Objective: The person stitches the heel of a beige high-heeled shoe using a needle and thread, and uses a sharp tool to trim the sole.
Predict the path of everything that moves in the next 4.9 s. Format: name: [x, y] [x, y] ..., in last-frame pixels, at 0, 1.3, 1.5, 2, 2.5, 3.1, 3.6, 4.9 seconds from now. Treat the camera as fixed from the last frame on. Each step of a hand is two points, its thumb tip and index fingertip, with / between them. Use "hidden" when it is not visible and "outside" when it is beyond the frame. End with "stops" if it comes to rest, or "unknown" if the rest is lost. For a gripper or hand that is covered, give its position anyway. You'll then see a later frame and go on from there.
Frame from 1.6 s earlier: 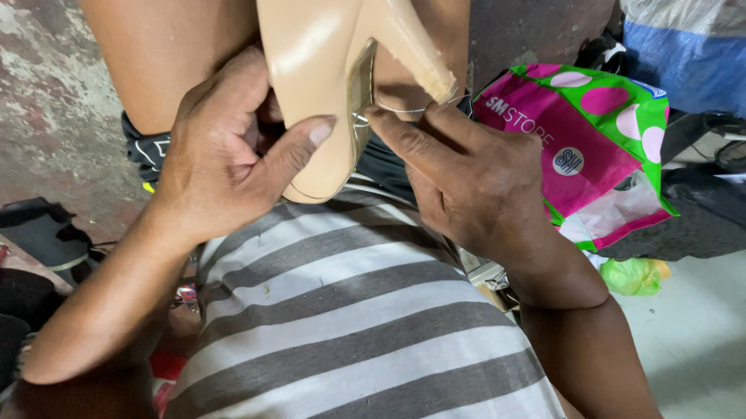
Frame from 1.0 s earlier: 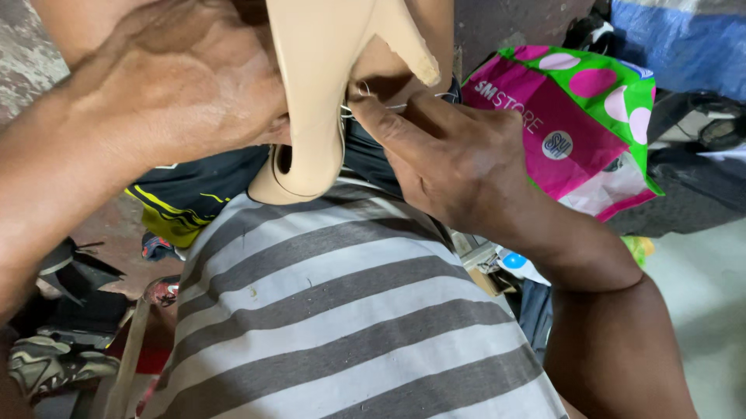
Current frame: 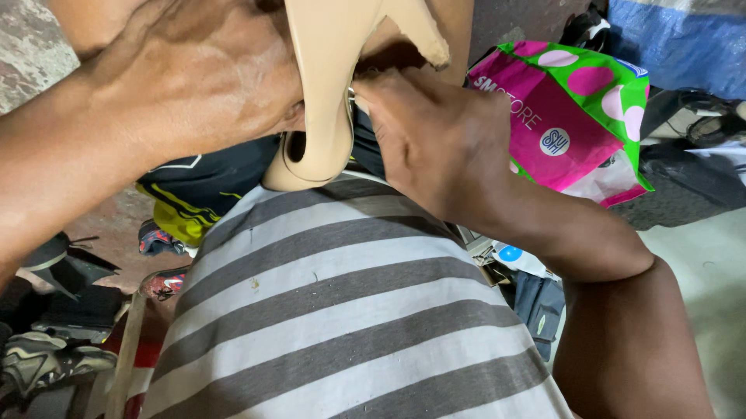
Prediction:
beige high-heeled shoe: [326, 68] [356, 82] [356, 82] [338, 81] [328, 77] [326, 69] [334, 66] [293, 20]
small yellow-handled stitching needle: [353, 92] [421, 114] [422, 114] [385, 107] [373, 95] hidden hidden [472, 118]
white thread: hidden [313, 131] [322, 130] [380, 115] [370, 102] [314, 139] [406, 93] [359, 74]
left hand: [318, 112]/[305, 54] [291, 146]/[276, 79] [318, 136]/[303, 135] [295, 73]/[313, 67] [321, 100]/[334, 57] [330, 104]/[341, 73] [296, 91]/[308, 75] [300, 73]/outside
right hand: [373, 103]/[366, 86] [423, 114]/[409, 96] [435, 118]/[420, 98] [401, 118]/[397, 99] [386, 107]/[380, 78] [355, 106]/[401, 97] [435, 82]/[486, 96] [410, 131]/[411, 101]

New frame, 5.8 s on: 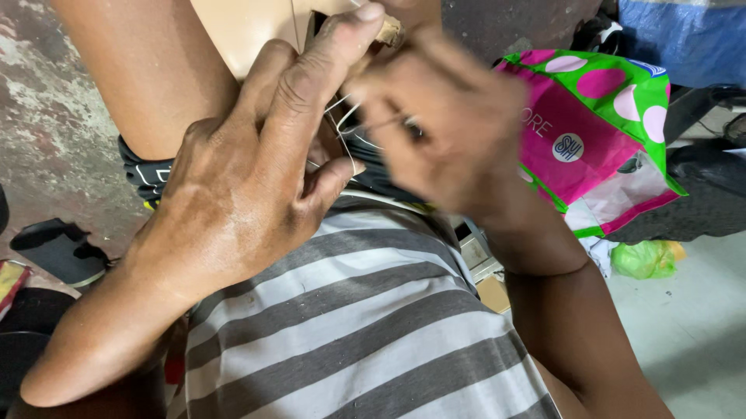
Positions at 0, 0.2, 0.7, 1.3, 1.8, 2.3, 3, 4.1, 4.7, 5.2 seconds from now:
beige high-heeled shoe: [256, 35] [259, 39] [243, 29] [289, 89] [290, 83] [291, 75] [266, 73] [281, 73] [288, 70] outside
small yellow-handled stitching needle: [413, 128] [408, 131] [396, 139] [383, 148] [376, 136] [389, 141] hidden [422, 153] [612, 156] hidden
white thread: [343, 116] [430, 71] [356, 97] [354, 124] [225, 125] [350, 104] [337, 119] [357, 118] [445, 112] [539, 172]
left hand: [350, 151]/[351, 30] [358, 170]/[350, 32] [360, 164]/[333, 21] [281, 126]/[288, 109] [129, 141]/[112, 205] [284, 133]/[256, 76] [246, 135]/[225, 146] [298, 123]/[286, 99] [244, 94]/[256, 42] outside
right hand: [383, 87]/[391, 91] outside [442, 116]/[439, 85] [323, 174]/[348, 78] [309, 156]/[337, 73] [336, 159]/[371, 51] [363, 136]/[375, 121] [453, 110]/[432, 128] [724, 137]/[656, 107] [171, 346]/[114, 354]

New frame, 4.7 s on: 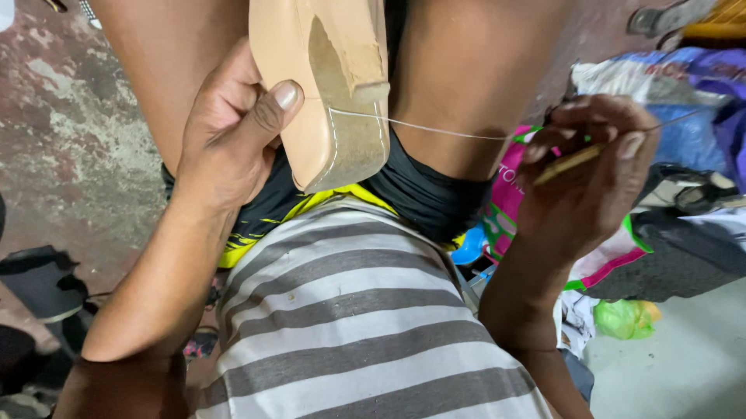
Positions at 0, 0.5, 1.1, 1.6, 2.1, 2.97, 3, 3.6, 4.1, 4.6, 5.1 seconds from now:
beige high-heeled shoe: [324, 76] [405, 19] [412, 17] [408, 10] [399, 6] [420, 37] [415, 35] outside outside outside outside
small yellow-handled stitching needle: [568, 162] hidden hidden hidden hidden [91, 342] [97, 345] [294, 36] outside outside outside
white thread: [437, 129] [510, 154] stops
left hand: [291, 86]/[302, 56] [377, 10]/outside [375, 13]/outside outside outside [413, 33]/[425, 17] [405, 28]/[417, 10] outside outside outside outside
right hand: [643, 140]/[594, 124] [165, 340]/[109, 339] [108, 387]/[89, 366] [110, 381]/[73, 366] [129, 368]/[81, 356] [180, 368]/[119, 357] [181, 373]/[132, 367] outside outside outside outside

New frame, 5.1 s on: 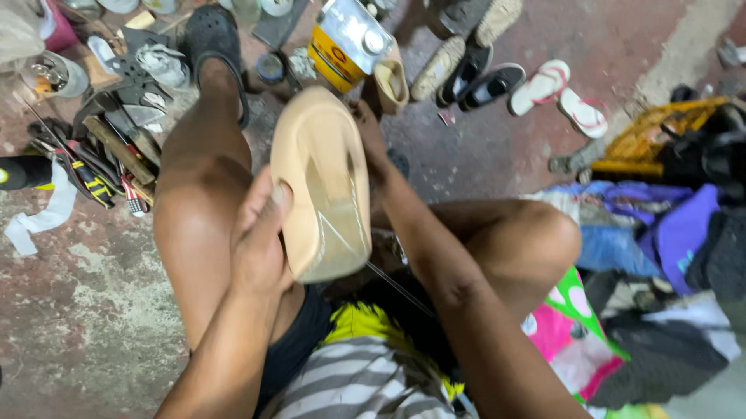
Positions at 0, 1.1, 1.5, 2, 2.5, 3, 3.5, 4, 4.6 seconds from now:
beige high-heeled shoe: [321, 184] [302, 285] [295, 285] [312, 295] [308, 301] [324, 293] [329, 289] [337, 289] [343, 295]
awl with thick wooden handle: hidden [382, 300] [379, 299] [362, 285] [357, 297] [362, 296] [361, 301] [417, 290] [409, 308]
left hand: [278, 193]/[298, 163] [267, 301]/[272, 243] [270, 309]/[273, 257] [307, 300]/[310, 274] [321, 335]/[316, 287] [336, 330]/[329, 295] [327, 321]/[315, 297] [333, 325]/[326, 290] [332, 317]/[325, 305]
right hand: [333, 116]/[336, 105] [361, 337]/[339, 318] [355, 334]/[332, 317] [378, 311]/[349, 298] [380, 314]/[353, 298] [378, 308]/[354, 295] [374, 312]/[358, 299] [398, 313]/[387, 293] [388, 323]/[395, 308]

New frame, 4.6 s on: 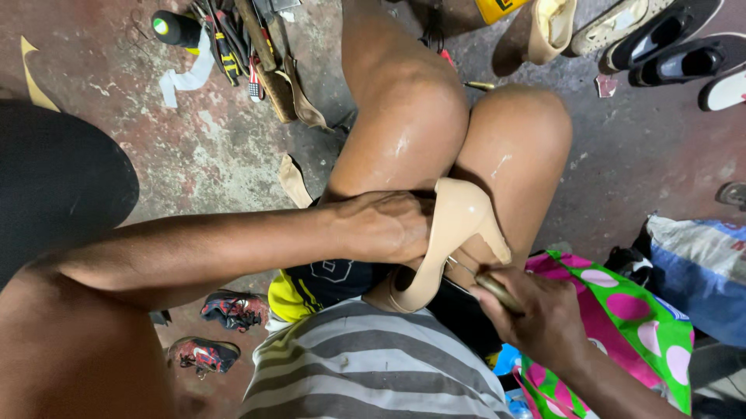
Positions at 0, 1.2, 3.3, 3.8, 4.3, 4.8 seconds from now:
beige high-heeled shoe: [449, 239] [439, 242] [415, 243] [434, 236] [451, 224] [439, 223]
awl with thick wooden handle: [492, 286] [492, 287] [474, 289] [494, 280] [490, 273] [527, 345]
left hand: [428, 250]/[426, 236] [422, 253]/[439, 239] [384, 243]/[401, 233] [402, 252]/[400, 242] [476, 246]/[464, 230] [447, 228]/[447, 210]
right hand: [481, 290]/[489, 280] [483, 288]/[480, 301] [460, 283]/[462, 294] [486, 272]/[471, 296] [482, 279]/[463, 274] [528, 353]/[505, 333]

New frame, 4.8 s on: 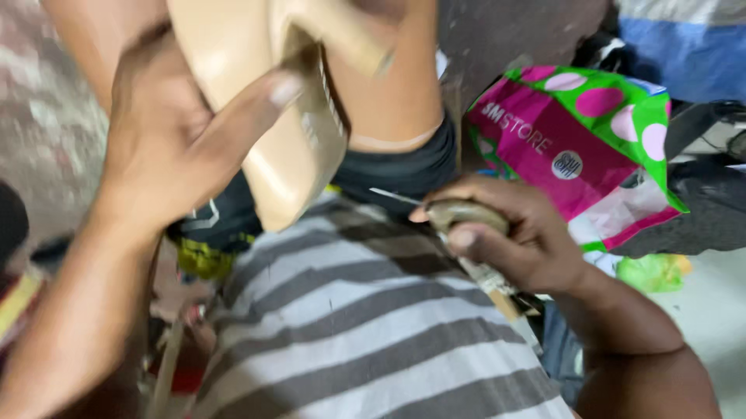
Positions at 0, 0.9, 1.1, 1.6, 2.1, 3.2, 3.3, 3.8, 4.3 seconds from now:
beige high-heeled shoe: [268, 87] [265, 87] [266, 87] [276, 76] [304, 91] [311, 119] [308, 126] [304, 124] [299, 124]
awl with thick wooden handle: [460, 214] [367, 174] [368, 171] [396, 151] [414, 135] [408, 155] [406, 147] [402, 160] [394, 154]
left hand: [280, 90]/[275, 61] [220, 94]/[262, 55] [226, 94]/[261, 50] [268, 118]/[275, 67] [293, 152]/[292, 96] [277, 138]/[268, 133] [279, 142]/[278, 133] [275, 149]/[289, 127] [272, 149]/[285, 122]
right hand: [461, 225]/[434, 209] [352, 181]/[341, 146] [353, 177]/[344, 142] [379, 155]/[371, 131] [396, 145]/[387, 145] [384, 175]/[416, 185] [385, 164]/[413, 189] [381, 178]/[399, 200] [371, 167]/[384, 180]

